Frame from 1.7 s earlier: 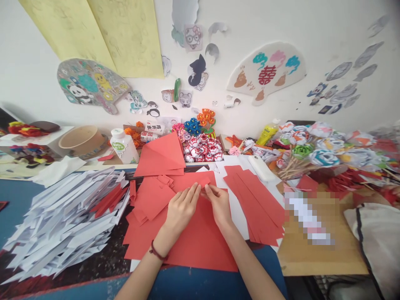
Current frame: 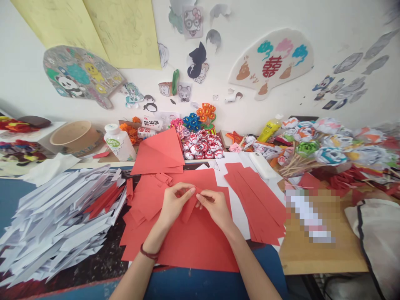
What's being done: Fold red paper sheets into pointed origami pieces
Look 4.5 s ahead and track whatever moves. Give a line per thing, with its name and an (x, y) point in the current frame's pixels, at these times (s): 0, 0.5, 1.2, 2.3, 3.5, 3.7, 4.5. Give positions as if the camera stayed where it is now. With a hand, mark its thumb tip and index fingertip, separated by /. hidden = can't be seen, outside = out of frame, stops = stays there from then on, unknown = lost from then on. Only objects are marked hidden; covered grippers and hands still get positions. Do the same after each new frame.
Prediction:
small folded red paper piece: (190, 205) (190, 205) (191, 206) (192, 208) (195, 211) (193, 211) (205, 202)
left hand: (194, 188)/(195, 188) (195, 188)/(196, 188) (195, 188)/(195, 192) (196, 191)/(194, 196) (197, 193)/(195, 202) (197, 193)/(194, 202) (199, 205)/(192, 218)
right hand: (199, 193)/(198, 204) (200, 192)/(198, 204) (198, 194)/(198, 199) (200, 194)/(198, 199) (201, 193)/(199, 198) (201, 192)/(199, 197) (212, 185)/(210, 188)

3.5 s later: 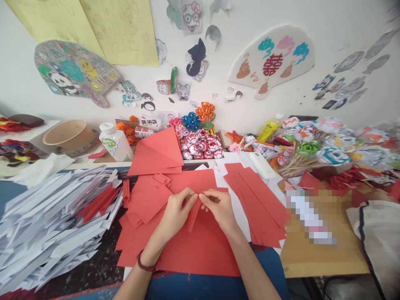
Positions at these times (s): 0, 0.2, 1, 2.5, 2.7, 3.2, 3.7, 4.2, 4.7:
small folded red paper piece: (194, 213) (192, 214) (204, 204) (194, 208) (198, 214) stops
left hand: (196, 195)/(194, 204) (196, 195)/(193, 205) (198, 207)/(191, 221) (190, 195)/(189, 197) (191, 197)/(190, 205) (190, 197)/(191, 201) (190, 198)/(195, 198) stops
right hand: (200, 195)/(198, 200) (200, 194)/(198, 199) (211, 187)/(210, 190) (199, 197)/(197, 207) (200, 199)/(201, 205) (203, 196)/(204, 202) (206, 198)/(199, 196) (211, 203)/(198, 196) (217, 207)/(198, 197)

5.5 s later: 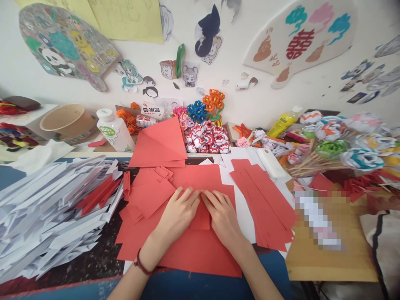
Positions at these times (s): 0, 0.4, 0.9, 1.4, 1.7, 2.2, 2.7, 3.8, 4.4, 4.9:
small folded red paper piece: (201, 213) (201, 214) (200, 213) (201, 214) (201, 214) (202, 216) (200, 224) (198, 204) (202, 219) (201, 222)
left hand: (193, 202)/(199, 200) (192, 205)/(200, 199) (184, 209)/(199, 193) (190, 210)/(202, 199) (189, 211)/(201, 198) (190, 212)/(202, 200) (192, 214)/(202, 208) (188, 200)/(186, 203) (195, 199)/(194, 204) (194, 205)/(198, 205)
right hand: (216, 205)/(201, 195) (213, 203)/(201, 195) (212, 200)/(200, 198) (222, 208)/(202, 195) (217, 205)/(202, 192) (227, 213)/(209, 202) (203, 201)/(204, 201) (215, 216)/(214, 216) (204, 201)/(205, 205) (205, 204)/(206, 207)

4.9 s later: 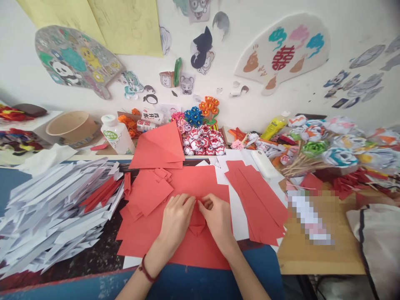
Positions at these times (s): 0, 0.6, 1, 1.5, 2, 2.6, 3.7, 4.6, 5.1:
left hand: (191, 203)/(194, 203) (189, 210)/(196, 202) (190, 212)/(196, 203) (187, 211)/(193, 199) (184, 214)/(194, 200) (185, 214)/(195, 200) (182, 217)/(192, 201) (183, 219)/(197, 201) (175, 223)/(188, 209)
right hand: (201, 201)/(202, 205) (205, 204)/(197, 199) (208, 209)/(197, 200) (211, 211)/(196, 200) (213, 211)/(198, 201) (211, 214)/(199, 211) (211, 216)/(196, 204) (213, 219)/(196, 203) (215, 221)/(196, 204)

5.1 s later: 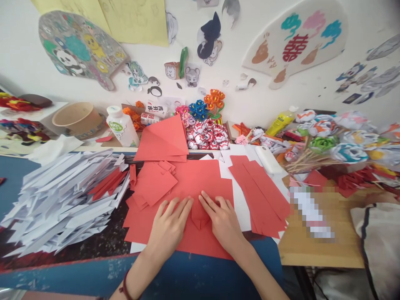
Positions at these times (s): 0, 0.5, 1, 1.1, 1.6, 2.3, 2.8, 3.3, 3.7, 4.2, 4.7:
left hand: (179, 214)/(192, 200) (188, 211)/(199, 198) (189, 211)/(199, 199) (189, 211)/(199, 199) (189, 211)/(199, 199) (191, 203)/(200, 197) (195, 203)/(203, 193) (195, 197)/(201, 194) (203, 197)/(201, 200) stops
right hand: (218, 212)/(199, 196) (221, 210)/(204, 196) (221, 211)/(205, 194) (222, 212)/(205, 194) (223, 212)/(203, 194) (221, 212)/(204, 195) (219, 213)/(204, 195) (223, 222)/(207, 201) (215, 199)/(209, 195) (208, 193)/(204, 196) (210, 199)/(209, 205)

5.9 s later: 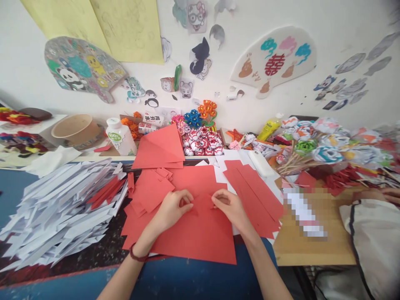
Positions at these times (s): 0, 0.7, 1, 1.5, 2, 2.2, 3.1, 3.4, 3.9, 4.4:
left hand: (193, 203)/(193, 203) (190, 198)/(194, 197) (190, 198)/(194, 197) (192, 198)/(199, 198) (193, 204)/(198, 198) (192, 204)/(198, 199) (190, 207)/(201, 198) (189, 207)/(200, 198) (191, 208)/(194, 202) (187, 207)/(194, 203)
right hand: (213, 197)/(214, 199) (209, 200)/(208, 197) (209, 199)/(207, 197) (211, 199)/(206, 199) (214, 204)/(207, 201) (214, 205)/(206, 202) (221, 212)/(204, 199) (217, 213)/(205, 198) (216, 210)/(209, 205) (210, 210)/(209, 206)

